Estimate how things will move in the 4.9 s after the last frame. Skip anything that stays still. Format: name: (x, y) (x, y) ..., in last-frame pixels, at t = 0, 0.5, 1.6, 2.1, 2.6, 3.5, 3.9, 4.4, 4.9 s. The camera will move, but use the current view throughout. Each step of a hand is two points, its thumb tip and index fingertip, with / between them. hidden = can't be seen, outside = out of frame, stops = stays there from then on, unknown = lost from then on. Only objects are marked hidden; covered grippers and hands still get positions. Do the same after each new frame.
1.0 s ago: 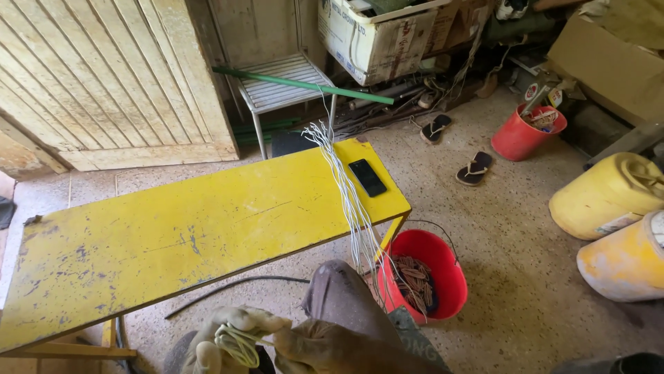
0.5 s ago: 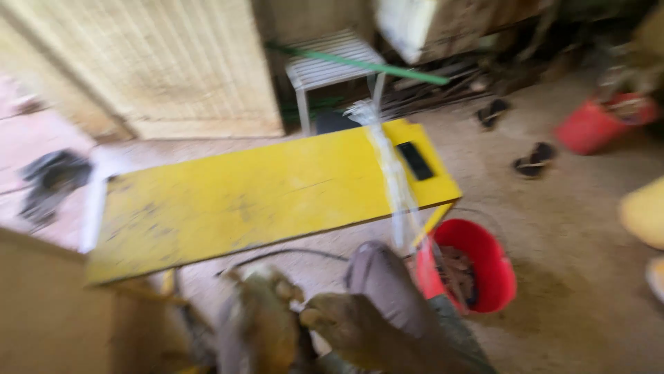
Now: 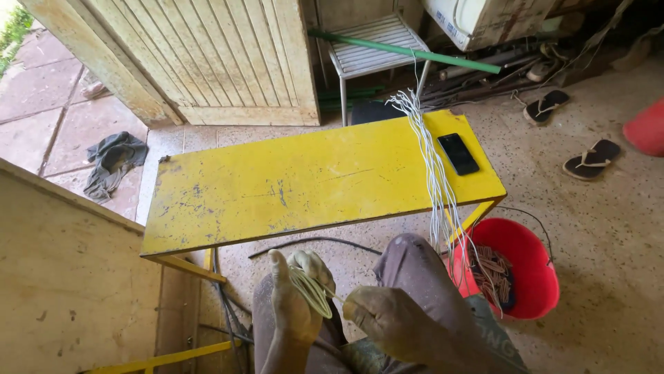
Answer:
long white wire strand: hidden hidden hidden (451, 191) (471, 190) (454, 195) (453, 186) (464, 184) (485, 185)
left hand: (277, 256)/(316, 277) (285, 249)/(317, 266) (392, 254)/(397, 258) (387, 255)/(393, 259) unknown
right hand: (344, 309)/(361, 321) (335, 330)/(347, 326) (487, 229)/(481, 234) (455, 191)/(452, 194) (476, 189)/(466, 183) (452, 188)/(449, 190) (453, 184)/(455, 185) (464, 153)/(462, 144) (492, 136)/(487, 130)

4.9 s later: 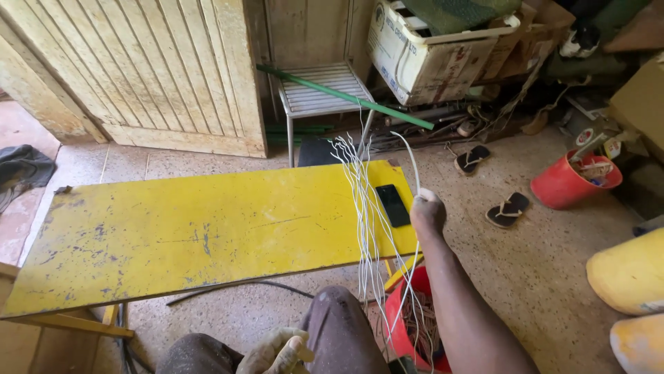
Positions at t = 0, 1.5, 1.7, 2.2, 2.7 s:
long white wire strand: (417, 245) (330, 276) (317, 292) (337, 308) (329, 313)
left hand: (300, 338)/(311, 338) (171, 309)/(177, 297) (174, 319)/(180, 312) (232, 305)/(242, 289) (226, 288)/(243, 281)
right hand: (423, 198)/(420, 191) (455, 287)/(437, 287) (417, 306)/(405, 303) (372, 328)/(372, 343) (363, 337)/(364, 363)

